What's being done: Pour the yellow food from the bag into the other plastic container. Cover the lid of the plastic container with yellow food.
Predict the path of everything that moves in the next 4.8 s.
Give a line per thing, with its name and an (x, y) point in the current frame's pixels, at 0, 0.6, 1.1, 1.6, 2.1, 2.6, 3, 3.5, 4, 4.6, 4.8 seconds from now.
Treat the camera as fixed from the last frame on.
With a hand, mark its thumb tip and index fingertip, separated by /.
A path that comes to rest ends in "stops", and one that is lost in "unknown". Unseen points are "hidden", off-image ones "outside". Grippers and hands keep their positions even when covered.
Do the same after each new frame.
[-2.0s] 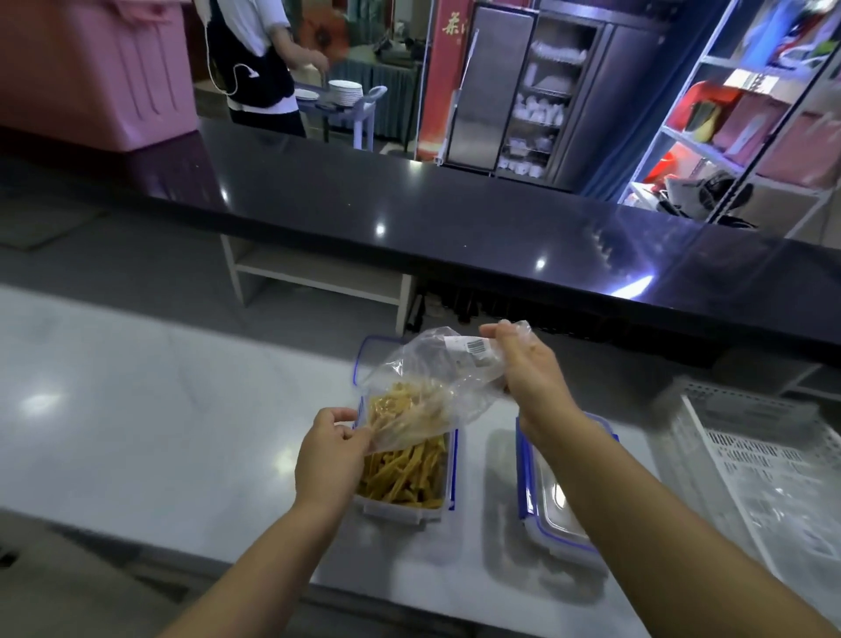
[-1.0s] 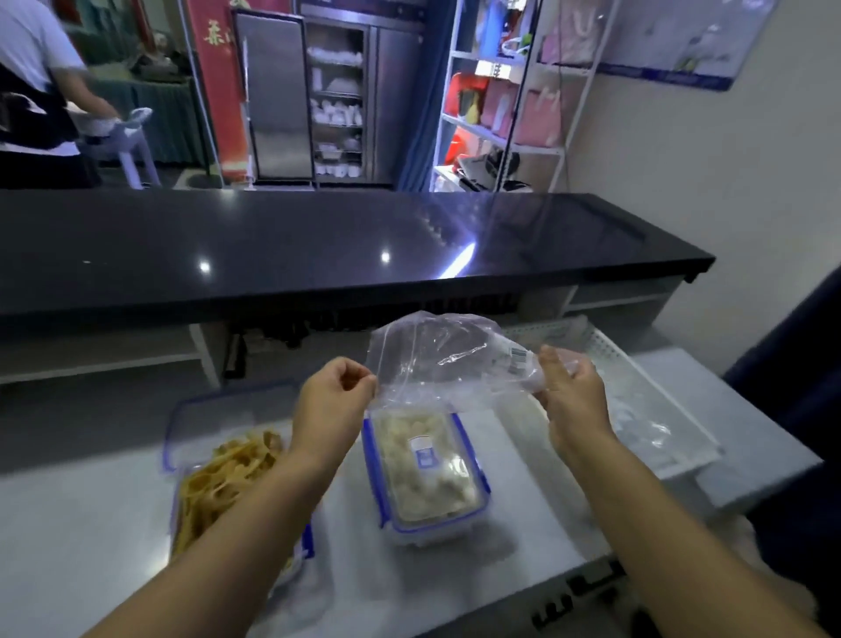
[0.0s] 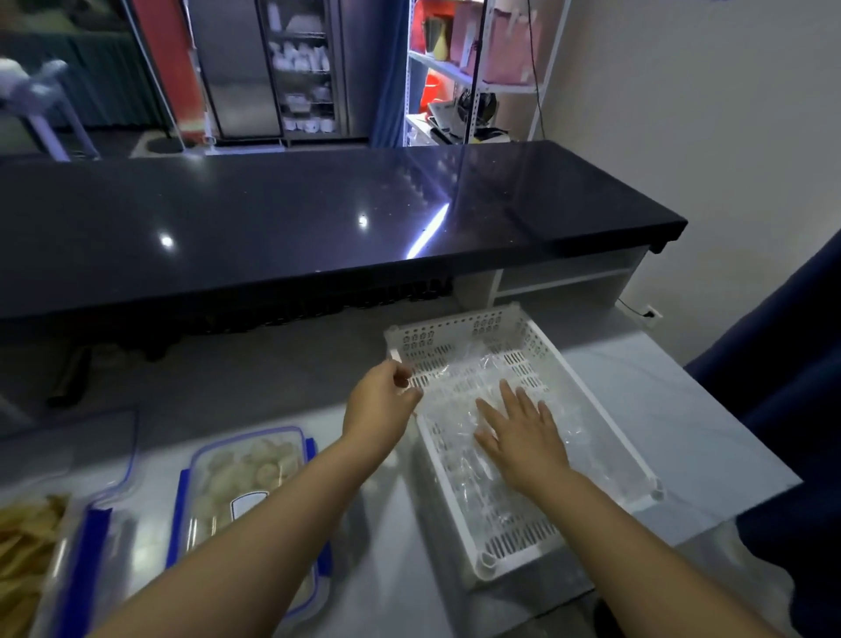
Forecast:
clear plastic bag: (489, 414) (502, 390) stops
clear lid with blue rim: (63, 454) (63, 454) (63, 454) (97, 456) (70, 444) (66, 481) (40, 550) (54, 503) (54, 504) (14, 526) (19, 577)
left hand: (417, 383)/(412, 373) (290, 406)/(295, 402) outside outside outside outside outside outside outside outside outside
right hand: (479, 426)/(482, 391) (426, 376)/(417, 376) (57, 451)/(61, 449) (100, 465)/(108, 445) (67, 420)/(74, 411) (11, 505)/(51, 440) outside/(13, 506) outside/(40, 450) outside/(42, 452) outside outside

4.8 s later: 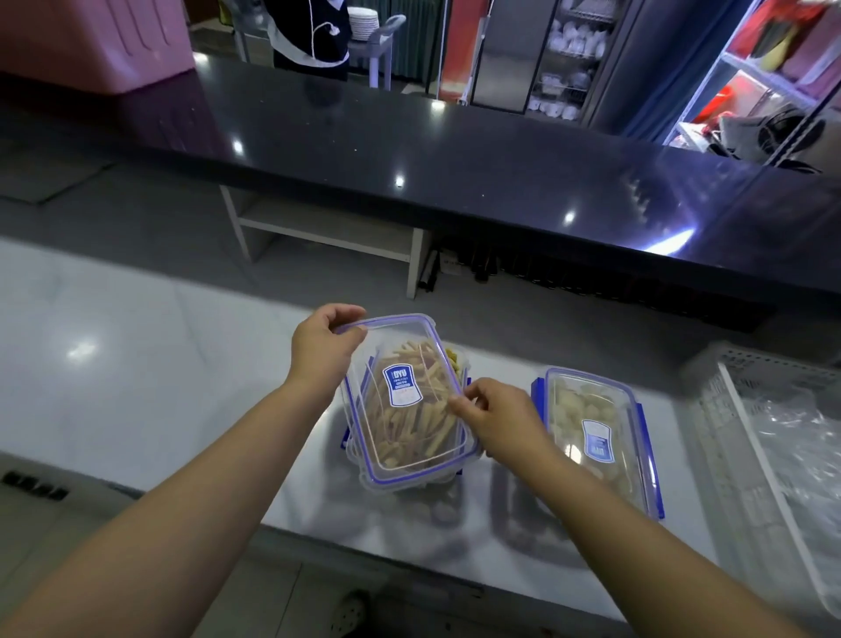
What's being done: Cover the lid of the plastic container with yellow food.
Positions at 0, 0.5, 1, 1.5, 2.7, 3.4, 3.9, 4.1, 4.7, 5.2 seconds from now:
clear lid with blue rim: (406, 395) (413, 391) (413, 392) (413, 393) (418, 380) (421, 361) (425, 352) (424, 358) (424, 364) (421, 352)
plastic container with yellow food: (409, 421) (409, 421) (412, 413) (411, 413) (417, 397) (421, 398) (426, 390) (423, 395) (424, 380) (422, 362)
left hand: (362, 327)/(360, 310) (385, 380)/(365, 347) (395, 376)/(386, 353) (396, 381)/(382, 352) (397, 368)/(384, 365) (394, 345)/(379, 363) (394, 334)/(387, 351) (393, 341)/(386, 359) (394, 345)/(385, 351) (384, 341)/(375, 331)
right hand: (447, 393)/(456, 405) (449, 403)/(462, 419) (444, 404)/(463, 356) (443, 400)/(457, 365) (453, 393)/(466, 363) (458, 366)/(461, 367) (463, 356)/(466, 361) (459, 358)/(462, 365) (460, 378)/(463, 368) (454, 373)/(465, 346)

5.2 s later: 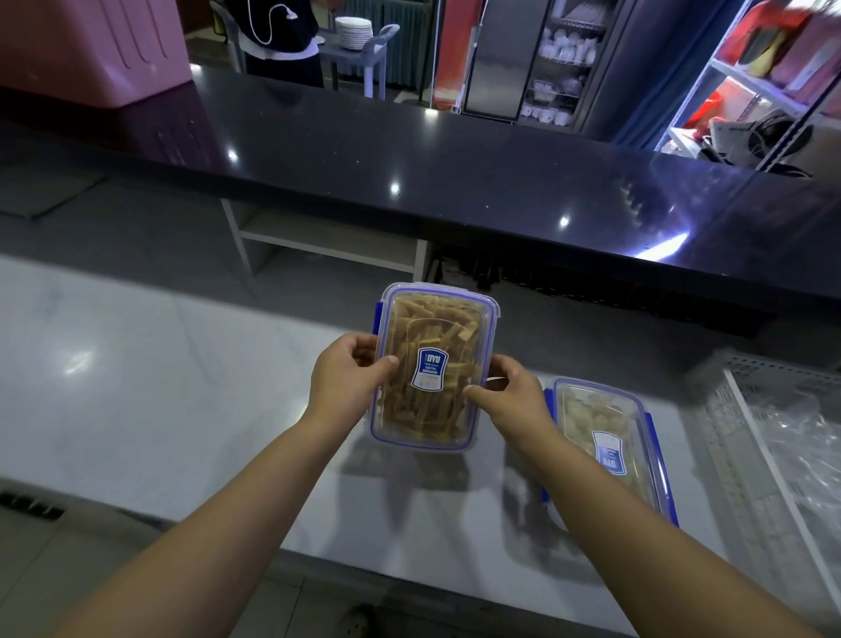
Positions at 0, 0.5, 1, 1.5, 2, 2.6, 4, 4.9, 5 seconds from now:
clear lid with blue rim: (431, 367) (417, 393) (416, 397) (417, 396) (417, 398) (416, 397) (462, 378) (499, 384) (541, 400)
plastic container with yellow food: (430, 375) (416, 408) (415, 412) (416, 411) (415, 412) (415, 411) (459, 391) (495, 398) (536, 413)
left hand: (393, 356)/(384, 346) (385, 370)/(381, 376) (380, 370)/(382, 373) (384, 372)/(372, 386) (384, 376)/(374, 388) (381, 369)/(379, 370) (437, 360)/(420, 352) (474, 370)/(460, 374) (510, 386)/(501, 387)
right hand: (464, 387)/(474, 360) (450, 400)/(459, 386) (454, 394)/(468, 402) (454, 392)/(461, 397) (450, 395)/(454, 410) (459, 389)/(468, 392) (495, 393)/(498, 387) (543, 414)/(542, 401) (592, 430)/(590, 413)

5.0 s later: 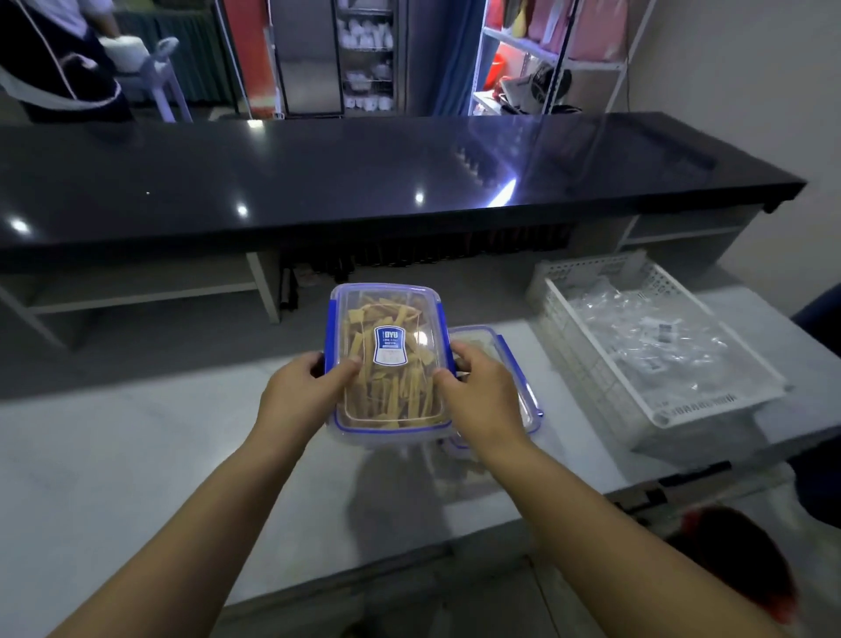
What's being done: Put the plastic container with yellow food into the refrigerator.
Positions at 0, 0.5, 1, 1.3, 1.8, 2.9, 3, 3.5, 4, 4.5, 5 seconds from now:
clear lid with blue rim: (389, 355) (684, 417) outside outside outside outside outside outside outside outside hidden
plastic container with yellow food: (389, 368) (676, 431) outside outside outside outside outside outside outside outside hidden
left hand: (357, 354)/(352, 358) (667, 415)/(657, 422) outside outside outside outside outside outside outside outside unknown
right hand: (438, 363)/(434, 350) (774, 458)/(763, 427) outside outside outside outside outside outside outside unknown

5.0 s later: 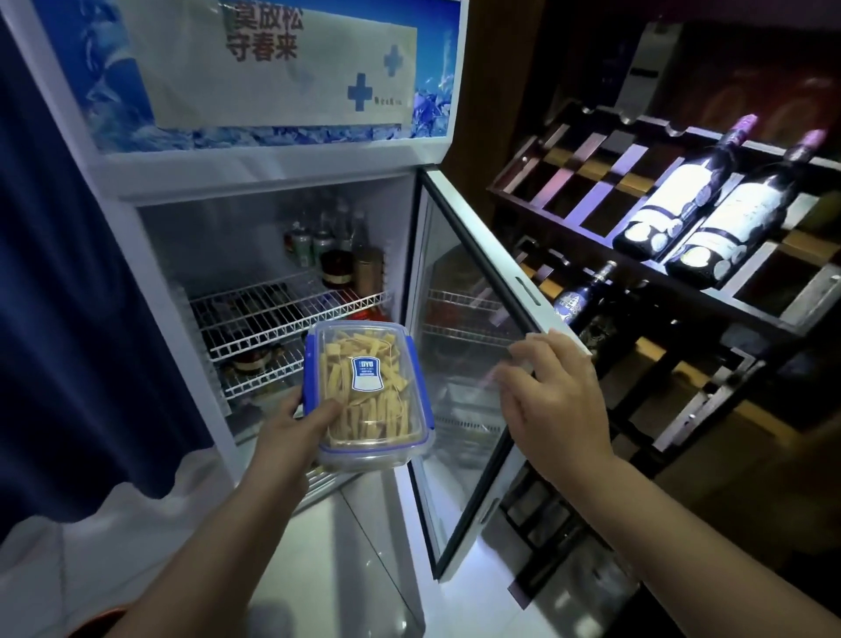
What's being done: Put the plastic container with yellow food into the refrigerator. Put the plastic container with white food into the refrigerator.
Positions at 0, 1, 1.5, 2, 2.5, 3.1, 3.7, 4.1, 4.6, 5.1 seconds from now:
clear lid with blue rim: (367, 383) (249, 309) (252, 293) (242, 288) stops
plastic container with yellow food: (368, 396) (254, 321) (257, 306) (247, 300) stops
glass refrigerator door: (473, 375) (457, 330) stops
left hand: (342, 395)/(334, 382) (232, 316)/(217, 320) (252, 301)/(234, 300) (246, 311)/(227, 300) (245, 312)/(241, 302) (204, 326)/(210, 316) (95, 501)/(81, 490) outside unknown
right hand: (519, 372)/(514, 379) (281, 315)/(280, 306) (274, 295)/(281, 297) (267, 298)/(272, 293) (280, 305)/(274, 299) (299, 315)/(301, 322) (215, 411)/(210, 413) outside unknown

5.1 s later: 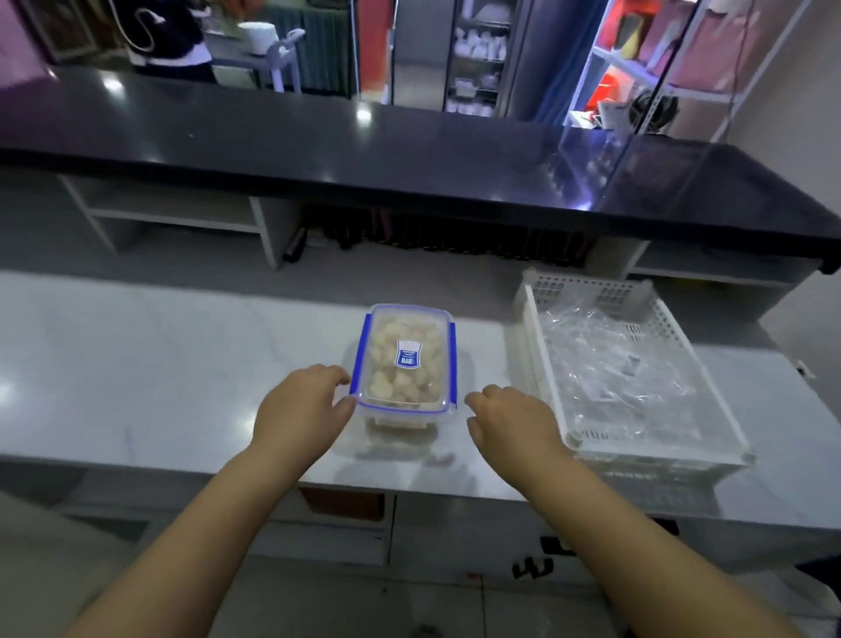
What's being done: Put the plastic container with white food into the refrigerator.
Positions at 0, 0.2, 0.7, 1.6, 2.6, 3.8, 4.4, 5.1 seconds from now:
plastic container with white food: (407, 363) (407, 363) (407, 356) (452, 334) outside hidden hidden hidden
left hand: (354, 384)/(348, 365) (364, 371)/(345, 351) (383, 357)/(364, 357) (428, 332)/(417, 320) outside unknown
right hand: (478, 407)/(477, 411) (455, 372)/(457, 363) (432, 353)/(446, 342) (470, 364)/(483, 346) outside unknown

